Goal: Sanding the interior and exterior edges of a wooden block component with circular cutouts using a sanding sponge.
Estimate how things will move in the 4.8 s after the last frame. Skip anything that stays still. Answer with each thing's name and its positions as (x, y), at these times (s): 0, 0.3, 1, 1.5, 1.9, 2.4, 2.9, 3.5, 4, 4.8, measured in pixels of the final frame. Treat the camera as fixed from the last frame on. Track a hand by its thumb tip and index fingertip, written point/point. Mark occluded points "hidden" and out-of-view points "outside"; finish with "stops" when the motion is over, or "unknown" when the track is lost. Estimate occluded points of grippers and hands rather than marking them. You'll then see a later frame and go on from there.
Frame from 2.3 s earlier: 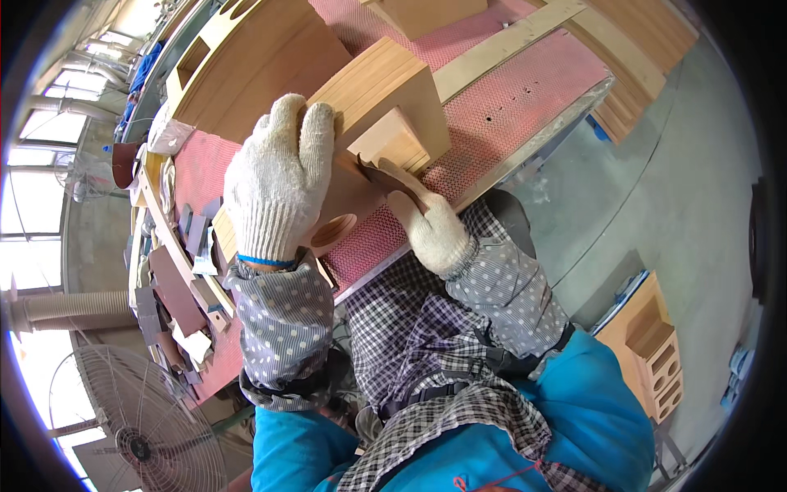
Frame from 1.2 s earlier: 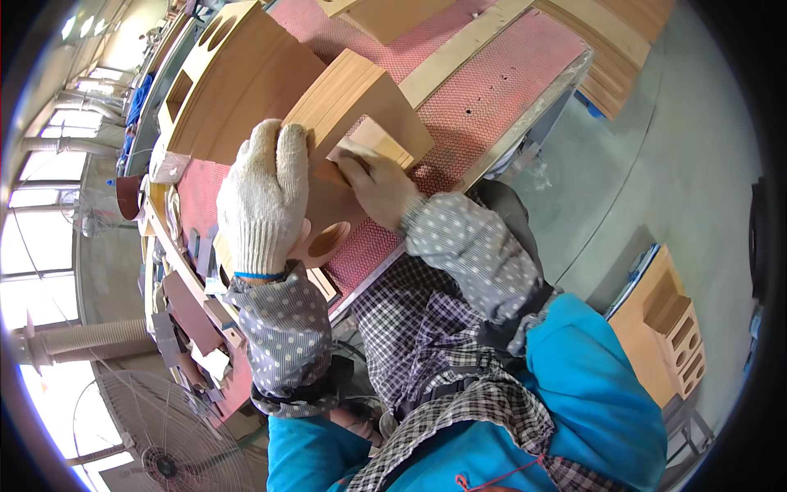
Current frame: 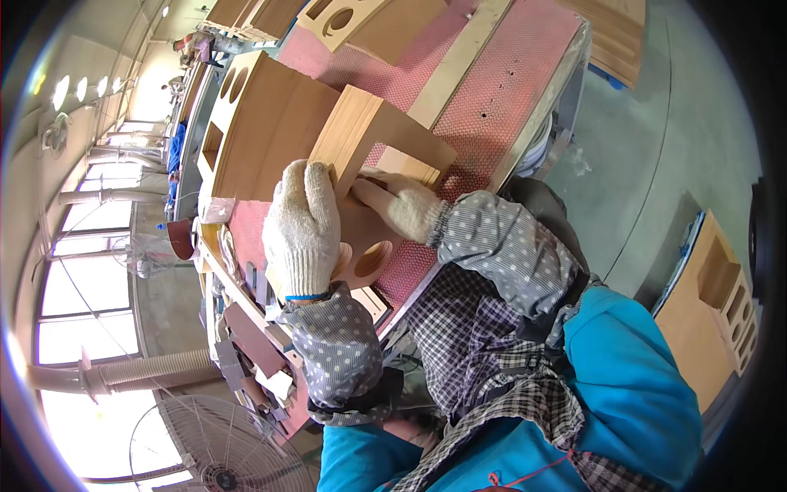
brown sanding sponge: (366, 183) (367, 190) (378, 218) (367, 208) (365, 203) (364, 202) (365, 201) (376, 192) (380, 185) (381, 185)
right hand: (362, 193)/(348, 177) (367, 209)/(347, 187) (376, 233)/(355, 185) (377, 232)/(341, 188) (371, 221)/(343, 190) (375, 225)/(355, 195) (379, 219)/(344, 189) (380, 216)/(361, 183) (377, 200)/(366, 180) (380, 187)/(368, 178)

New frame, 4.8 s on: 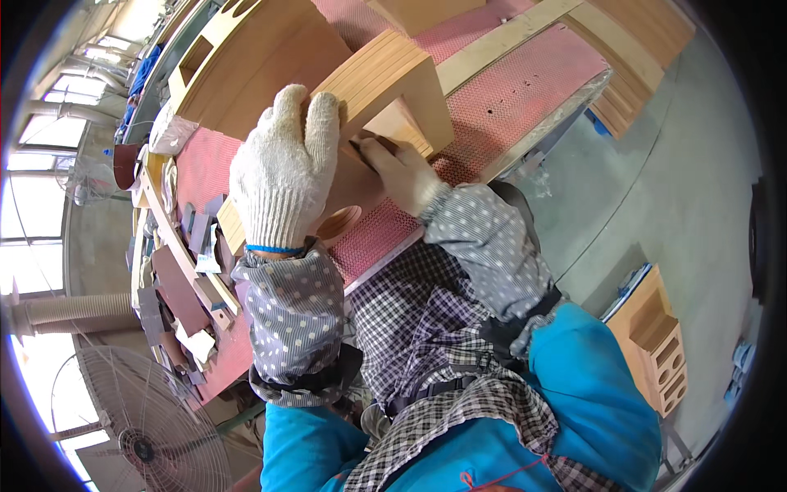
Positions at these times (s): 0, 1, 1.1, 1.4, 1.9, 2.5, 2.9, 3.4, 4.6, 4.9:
brown sanding sponge: (366, 148) (388, 168) (386, 168) (379, 156) (395, 170) (379, 150) (381, 161) (377, 156) (386, 154) (385, 163)
left hand: (326, 108)/(311, 99) (326, 120)/(317, 108) (326, 118)/(317, 105) (331, 111)/(306, 105) (337, 108)/(304, 108) (335, 108)/(305, 111) (336, 110)/(310, 117) (343, 115)/(309, 116) (367, 126)/(307, 106) (375, 127)/(308, 114)
right hand: (367, 148)/(353, 138) (379, 165)/(360, 149) (382, 167)/(364, 150) (376, 160)/(362, 148) (389, 171)/(369, 153) (378, 157)/(369, 141) (402, 186)/(383, 151) (396, 173)/(390, 155) (386, 155)/(388, 148) (387, 168)/(379, 145)

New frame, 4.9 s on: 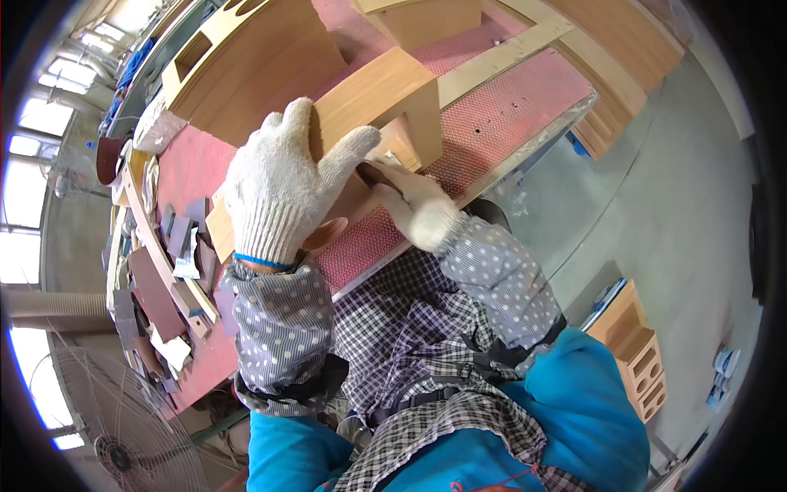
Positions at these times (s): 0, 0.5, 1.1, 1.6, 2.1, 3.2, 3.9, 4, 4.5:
brown sanding sponge: (374, 176) (372, 163) (359, 171) (364, 169) (358, 161) (366, 175) (419, 180) (431, 186) (468, 203)
left hand: (373, 138)/(305, 121) (361, 129)/(308, 117) (316, 133)/(312, 124) (316, 119)/(300, 103) (321, 117)/(300, 97) (316, 112)/(295, 102) (325, 113)/(303, 105) stops
right hand: (376, 180)/(368, 157) (369, 164)/(351, 151) (358, 185)/(347, 154) (359, 189)/(340, 170) (344, 181)/(335, 164) (379, 195)/(359, 186) (448, 155)/(413, 154) (463, 158)/(427, 157) (509, 175)/(467, 172)

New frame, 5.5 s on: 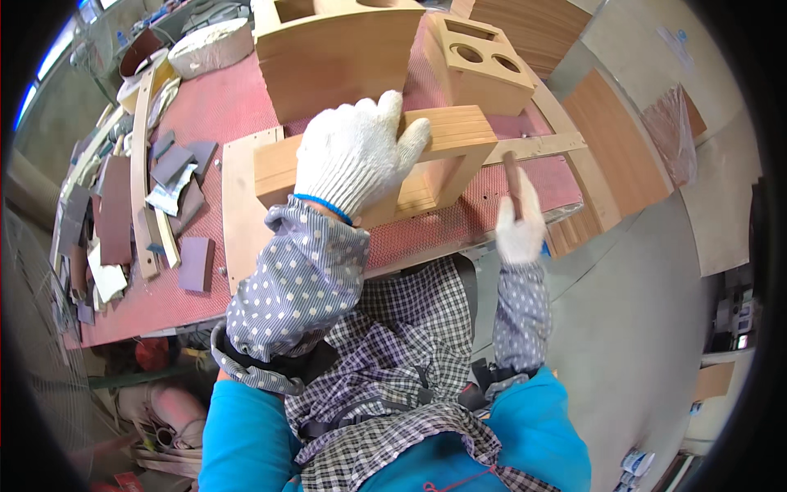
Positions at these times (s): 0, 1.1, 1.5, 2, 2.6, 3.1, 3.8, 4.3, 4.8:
wooden block with slot and two round holes: (384, 170) (379, 169) (377, 165) (423, 110) (441, 151) (448, 156) (449, 159) (444, 147) (442, 147)
brown sanding sponge: (513, 182) (477, 189) (478, 189) (492, 192) (496, 196) (508, 194) (445, 181) (462, 167) (411, 180)
left hand: (420, 125)/(385, 116) (438, 164)/(410, 115) (417, 151)/(407, 112) (374, 93)/(357, 80) (406, 151)/(359, 99) (423, 108)/(386, 76) (405, 107)/(391, 85) (403, 90)/(394, 75) (392, 88)/(387, 73)
right hand: (504, 203)/(516, 175) (474, 204)/(487, 178) (476, 201)/(486, 179) (484, 198)/(495, 179) (491, 199)/(498, 178) (502, 204)/(504, 184) (433, 207)/(446, 166) (446, 189)/(444, 154) (411, 209)/(410, 174)

